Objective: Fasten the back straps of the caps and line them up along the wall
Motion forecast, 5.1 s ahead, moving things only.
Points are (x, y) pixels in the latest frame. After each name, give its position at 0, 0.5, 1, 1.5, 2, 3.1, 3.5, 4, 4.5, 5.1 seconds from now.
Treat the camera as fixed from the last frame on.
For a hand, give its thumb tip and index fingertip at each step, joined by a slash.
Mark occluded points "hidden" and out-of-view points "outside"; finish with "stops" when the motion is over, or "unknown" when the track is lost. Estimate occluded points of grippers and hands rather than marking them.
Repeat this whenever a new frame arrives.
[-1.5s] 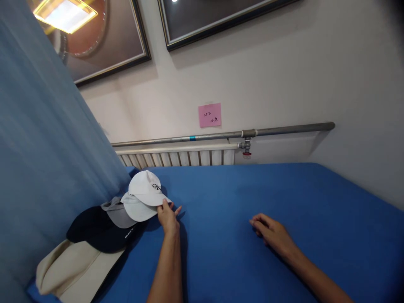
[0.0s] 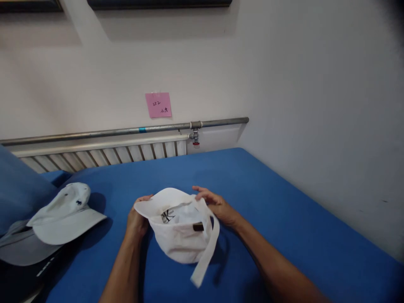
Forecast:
white cap with CK logo: (179, 226) (190, 207) (193, 208) (180, 218) (172, 228) (179, 221) (178, 223) (180, 224) (181, 222) (184, 223)
left hand: (152, 201)/(149, 198) (159, 196)/(161, 188) (178, 208)/(178, 210) (171, 212)/(171, 213) (171, 217)/(172, 218) (169, 215)/(170, 215) (169, 217)/(169, 219) (177, 222)/(175, 225) (171, 216)/(168, 215) (172, 217)/(168, 223)
right hand: (200, 209)/(197, 201) (210, 194)/(214, 195) (214, 196)/(217, 200) (209, 240)/(202, 231) (189, 221)/(185, 216) (188, 216)/(185, 211) (190, 216)/(186, 214) (184, 223)/(179, 226) (189, 213)/(187, 212) (187, 217)/(185, 216)

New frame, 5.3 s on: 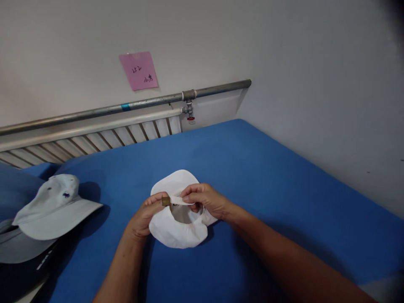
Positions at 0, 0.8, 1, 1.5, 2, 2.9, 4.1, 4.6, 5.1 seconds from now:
white cap with CK logo: (178, 212) (178, 215) (179, 215) (180, 217) (182, 217) (181, 223) stops
left hand: (169, 201)/(166, 206) (176, 202)/(173, 209) (177, 204)/(174, 208) (179, 210)/(175, 209) (178, 206)/(174, 210) (176, 205)/(175, 214) (181, 214)/(174, 223) (172, 207)/(169, 216) (172, 210)/(166, 207)
right hand: (184, 199)/(182, 199) (182, 203)/(180, 202) (183, 200)/(183, 199) (184, 207)/(183, 199) (188, 198)/(186, 198) (179, 214)/(175, 207) (182, 219)/(189, 220) (181, 214)/(181, 212) (181, 217)/(175, 205)

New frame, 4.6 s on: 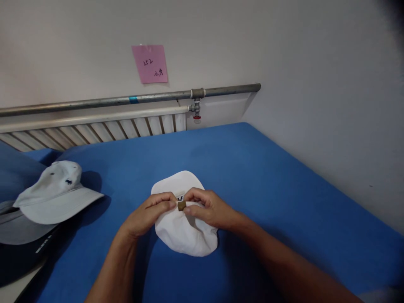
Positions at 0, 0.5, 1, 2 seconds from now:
left hand: (177, 202)/(172, 211) (177, 205)/(171, 202) (178, 207)/(170, 202) (180, 201)/(168, 208)
right hand: (185, 210)/(186, 208) (184, 212)/(179, 201) (188, 207)/(189, 204) (185, 207)/(187, 206)

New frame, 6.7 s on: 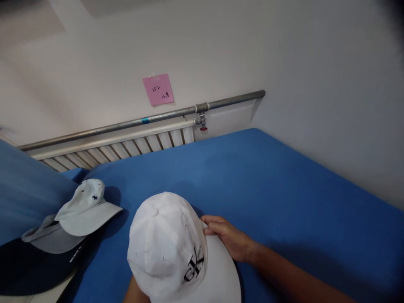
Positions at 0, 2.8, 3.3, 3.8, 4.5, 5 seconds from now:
white cap with CK logo: (175, 251) (165, 243) (174, 238) (191, 220) (195, 215) (195, 212)
right hand: (206, 234)/(203, 230) (205, 239)/(204, 242) (207, 225)/(206, 226) (215, 208)/(209, 205) (218, 204)/(214, 201) (217, 201)/(213, 200)

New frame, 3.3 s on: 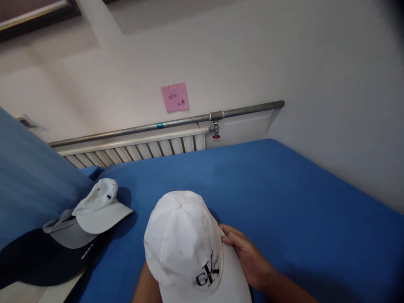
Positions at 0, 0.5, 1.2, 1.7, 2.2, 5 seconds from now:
white cap with CK logo: (188, 249) (205, 230) (209, 225) (209, 223) (193, 202) (285, 147)
right hand: (221, 239)/(220, 240) (230, 221)/(223, 217) (233, 217)/(228, 213) (232, 214)/(227, 212) (230, 215)/(228, 218) (305, 167)/(302, 166)

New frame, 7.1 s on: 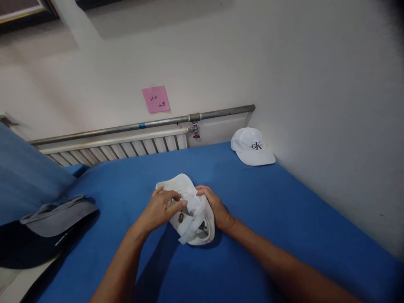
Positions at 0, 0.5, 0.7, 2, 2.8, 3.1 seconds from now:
off-white cap with small dark emblem: (189, 212) (185, 206) (187, 209) (181, 208) stops
left hand: (182, 202)/(183, 201) (170, 201)/(173, 202) (172, 208)/(171, 208) (170, 213)/(175, 212) (174, 212)/(176, 213) (175, 212)/(177, 213)
right hand: (200, 203)/(196, 197) (204, 205)/(204, 205) (207, 206)/(205, 207) (194, 220)/(193, 215) (186, 213)/(186, 213) (186, 213)/(186, 213)

